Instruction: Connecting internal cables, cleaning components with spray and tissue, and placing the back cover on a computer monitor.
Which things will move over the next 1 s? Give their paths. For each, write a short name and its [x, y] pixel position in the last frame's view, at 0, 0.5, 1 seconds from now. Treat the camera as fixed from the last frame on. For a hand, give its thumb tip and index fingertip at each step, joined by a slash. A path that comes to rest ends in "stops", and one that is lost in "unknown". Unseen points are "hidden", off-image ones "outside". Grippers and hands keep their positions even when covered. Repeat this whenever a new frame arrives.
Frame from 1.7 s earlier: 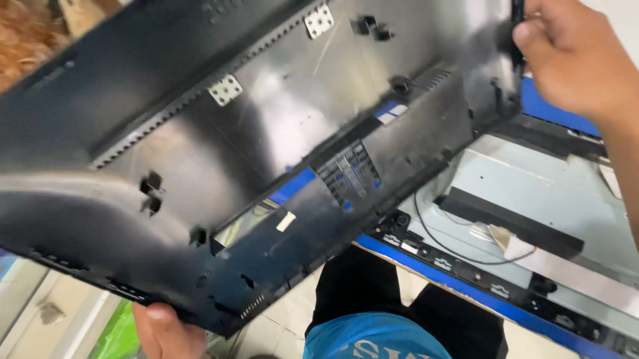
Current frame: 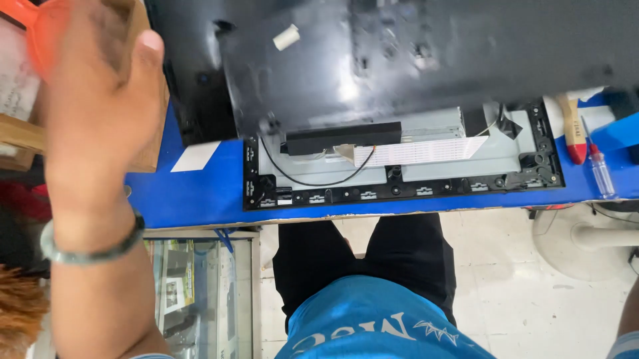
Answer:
left hand: [150, 41]/[154, 44] [394, 71]/[412, 37] unknown

